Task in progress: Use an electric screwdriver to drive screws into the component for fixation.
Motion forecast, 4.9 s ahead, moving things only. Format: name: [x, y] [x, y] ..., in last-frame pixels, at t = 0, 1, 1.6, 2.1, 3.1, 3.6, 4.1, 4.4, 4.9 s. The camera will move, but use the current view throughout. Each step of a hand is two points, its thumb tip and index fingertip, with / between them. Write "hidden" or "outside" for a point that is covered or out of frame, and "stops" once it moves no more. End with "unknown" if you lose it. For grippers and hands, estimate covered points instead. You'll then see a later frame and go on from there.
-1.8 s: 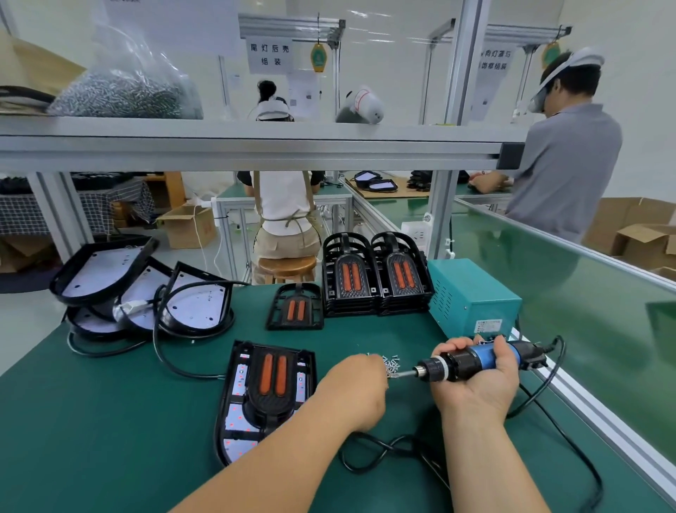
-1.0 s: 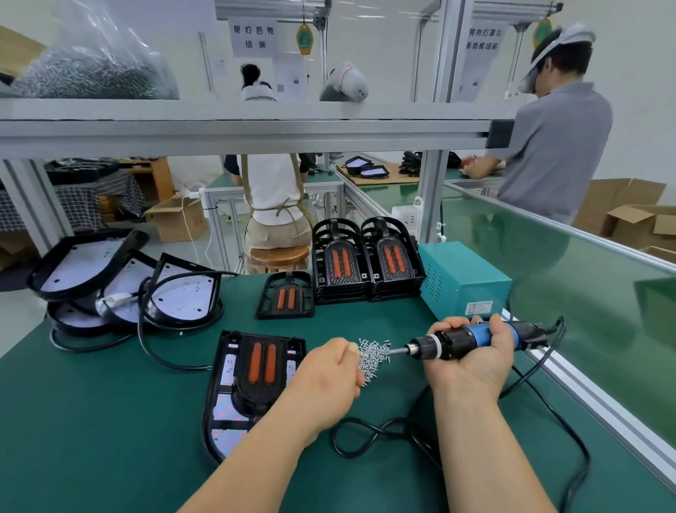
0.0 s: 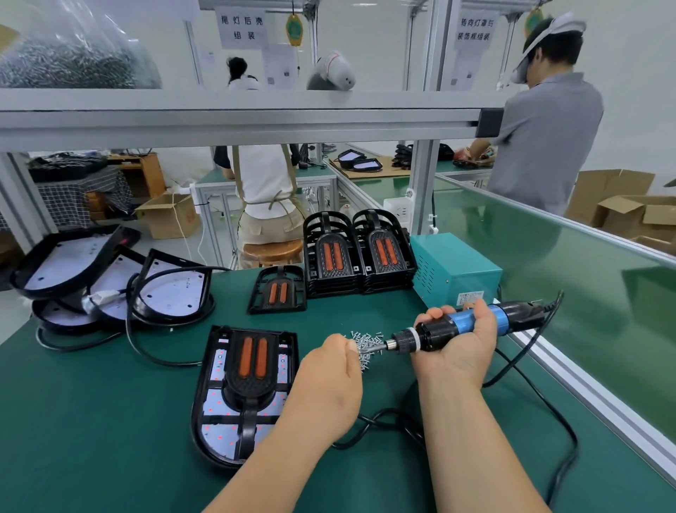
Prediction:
blue and black electric screwdriver: [456, 325] [442, 316] [379, 278] [368, 274] [336, 271] [335, 271] [342, 273] [379, 280] [457, 328]
small silver screw: [360, 352] [332, 350] [284, 343] [280, 344] [262, 347] hidden hidden hidden hidden
left hand: [349, 334]/[342, 367] [258, 379]/[253, 375] [252, 376]/[253, 366] [252, 376]/[254, 366] [251, 375]/[252, 365] [253, 375]/[250, 365] [253, 375]/[251, 367] [253, 373]/[255, 368] [291, 330]/[289, 322]
right hand: [468, 294]/[453, 305] [436, 286]/[438, 292] [353, 262]/[372, 255] [338, 261]/[357, 253] [296, 273]/[320, 260] [297, 271]/[318, 257] [304, 275]/[324, 260] [350, 268]/[372, 255] [447, 297]/[447, 309]

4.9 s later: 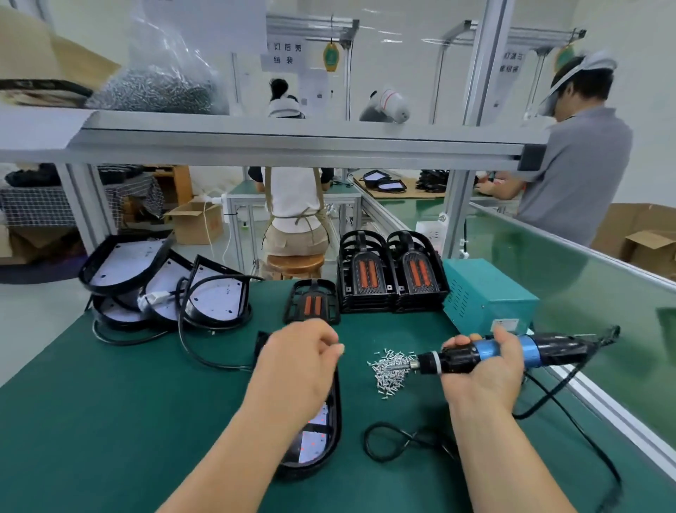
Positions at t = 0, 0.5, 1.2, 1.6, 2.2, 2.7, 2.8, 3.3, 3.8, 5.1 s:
blue and black electric screwdriver: [496, 353] [509, 358] [513, 359] [514, 358] [515, 358] [513, 355] [512, 355] [511, 353] [482, 338] [347, 246]
black lamp housing with white LED board and orange strips: [301, 402] [301, 402] [301, 402] [301, 402] [301, 402] [301, 402] [301, 402] [301, 402] [295, 400] [297, 372]
small silver screw: hidden hidden [398, 357] [401, 356] [404, 356] [403, 360] [404, 361] [399, 362] [368, 358] [267, 320]
left hand: [338, 342]/[335, 334] [368, 387]/[370, 398] [390, 357]/[395, 362] [401, 352]/[402, 356] [406, 348]/[407, 358] [403, 351]/[402, 361] [403, 350]/[401, 361] [410, 335]/[395, 363] [303, 371]/[293, 376] [302, 361]/[295, 331]
right hand: [486, 322]/[486, 334] [499, 325]/[496, 338] [508, 326]/[503, 337] [508, 325]/[502, 336] [511, 324]/[503, 336] [507, 322]/[501, 332] [507, 321]/[502, 331] [505, 320]/[502, 330] [474, 304]/[474, 313] [320, 236]/[340, 223]

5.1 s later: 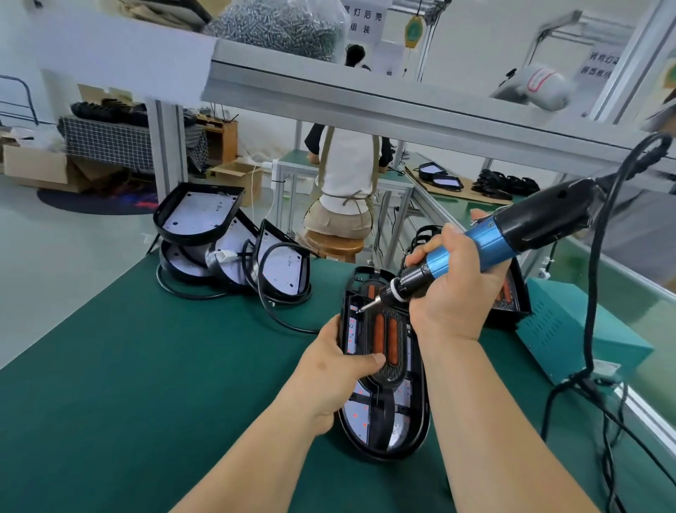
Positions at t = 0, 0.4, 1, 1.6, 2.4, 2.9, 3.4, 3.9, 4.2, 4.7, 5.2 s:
blue and black electric screwdriver: [473, 246] [466, 246] [419, 256] [416, 256] [415, 255] [510, 292] [595, 383] [624, 398] [629, 402] [635, 402] [629, 397]
black lamp housing with white LED board and orange strips: [384, 376] [384, 375] [370, 376] [369, 378] [369, 378] [373, 377] [380, 401] [413, 415] stops
small silver screw: [359, 311] [357, 310] [335, 323] [335, 325] hidden hidden hidden hidden hidden hidden hidden
left hand: [380, 360]/[373, 325] [380, 360]/[373, 325] [369, 361]/[363, 347] [369, 362]/[360, 347] [374, 364]/[362, 347] [368, 364]/[366, 352] [378, 358]/[347, 358] [458, 401]/[457, 399] [454, 398]/[462, 412] [475, 372]/[487, 377] [474, 382]/[485, 369]
right hand: [443, 230]/[467, 218] [434, 229]/[457, 219] [379, 243]/[401, 231] [381, 244]/[401, 240] [381, 242]/[400, 239] [485, 265]/[504, 262] [575, 345]/[575, 359] [619, 360]/[606, 371] [627, 364]/[614, 378] [638, 364]/[628, 378] [633, 360]/[619, 374]

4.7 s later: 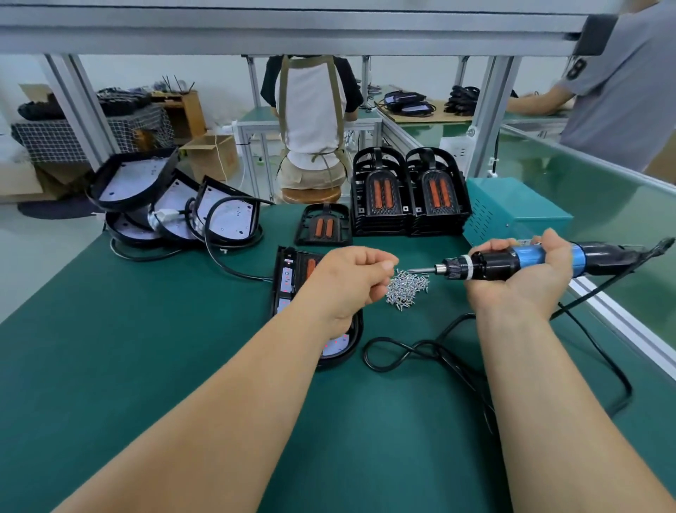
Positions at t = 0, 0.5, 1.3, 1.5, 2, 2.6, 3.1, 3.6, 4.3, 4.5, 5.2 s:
blue and black electric screwdriver: [531, 261] [523, 257] [523, 259] [520, 255] [472, 241] [457, 243] [440, 232] [426, 233] [420, 226] [417, 224] [441, 239]
black lamp housing with white LED board and orange strips: [316, 305] [316, 305] [316, 305] [316, 305] [319, 300] [319, 288] [319, 287] [317, 294] stops
small silver screw: [397, 269] [399, 274] [393, 274] [393, 278] [354, 317] [347, 314] hidden hidden hidden hidden hidden
left hand: [389, 265]/[395, 266] [390, 274]/[396, 260] [386, 244]/[370, 234] [313, 252]/[269, 231] [333, 322]/[325, 292] [332, 317]/[312, 272] [335, 312]/[317, 272] [330, 309]/[321, 284] stops
right hand: [533, 227]/[525, 242] [526, 224]/[514, 239] [527, 223]/[513, 240] [521, 221]/[510, 238] [449, 219]/[460, 220] [432, 223]/[445, 214] [395, 225]/[416, 209] [383, 228]/[406, 208] [379, 218]/[400, 208] [373, 220]/[394, 210] [413, 225]/[430, 219]

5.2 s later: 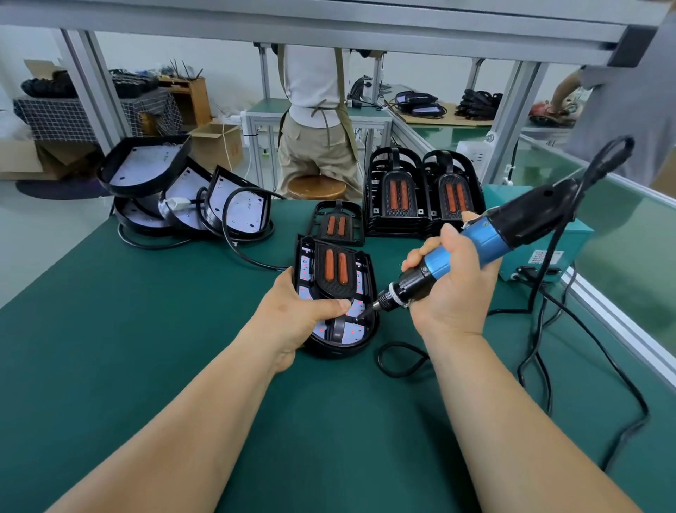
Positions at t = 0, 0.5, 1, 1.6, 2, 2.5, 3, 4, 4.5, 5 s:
blue and black electric screwdriver: [467, 246] [517, 270] [533, 281] [527, 281] [529, 282] [529, 281] [526, 280] [530, 280] [523, 279] [458, 239]
small silver screw: hidden hidden hidden hidden [419, 274] [411, 275] [408, 278] [412, 278] [397, 281] [331, 297]
left hand: [347, 310]/[337, 282] [338, 281]/[292, 230] [395, 298]/[396, 304] [394, 291]/[406, 289] [417, 259]/[423, 268] [404, 277]/[411, 270] [401, 279]/[407, 267] [407, 272]/[410, 270] [318, 260]/[270, 245] [349, 332]/[327, 276]
right hand: [439, 231]/[455, 225] [515, 236]/[503, 254] [541, 244]/[526, 260] [536, 245]/[523, 260] [539, 247]/[526, 260] [539, 247]/[526, 260] [537, 245]/[524, 258] [541, 245]/[526, 260] [532, 243]/[518, 257] [446, 207]/[451, 209]

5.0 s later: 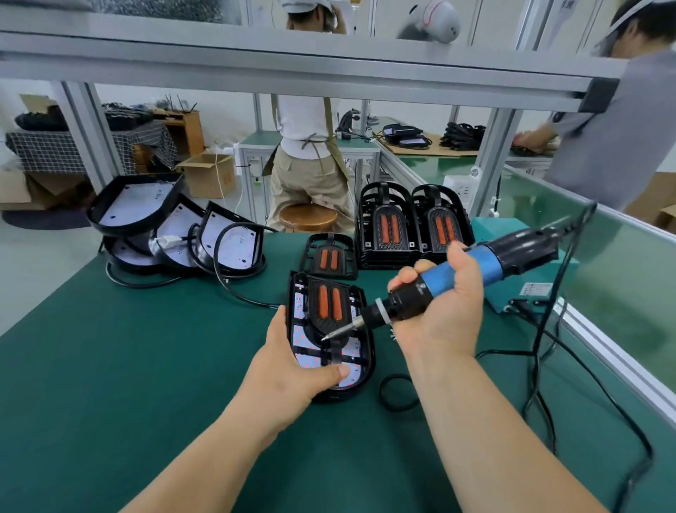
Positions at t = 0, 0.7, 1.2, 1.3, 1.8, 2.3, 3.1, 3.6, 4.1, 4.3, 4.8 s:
blue and black electric screwdriver: [450, 278] [416, 266] [404, 260] [404, 260] [394, 257] [369, 254] [382, 257] [385, 259] [397, 264] [408, 268] [450, 278]
small silver screw: [325, 338] [309, 344] [301, 345] [300, 346] hidden hidden hidden hidden hidden hidden hidden
left hand: [345, 375]/[320, 315] [343, 372]/[318, 315] [342, 373]/[311, 310] [342, 373]/[312, 310] [343, 372]/[318, 316] [351, 370]/[310, 306] [346, 371]/[317, 315] [343, 371]/[324, 318] [343, 372]/[326, 319] [343, 374]/[325, 316] [345, 374]/[321, 312]
right hand: [437, 247]/[442, 248] [388, 246]/[399, 242] [373, 244]/[387, 232] [373, 245]/[387, 233] [351, 247]/[369, 232] [326, 247]/[341, 239] [338, 248]/[360, 244] [342, 252]/[364, 244] [360, 251]/[376, 244] [380, 248]/[396, 239] [442, 248]/[440, 260]

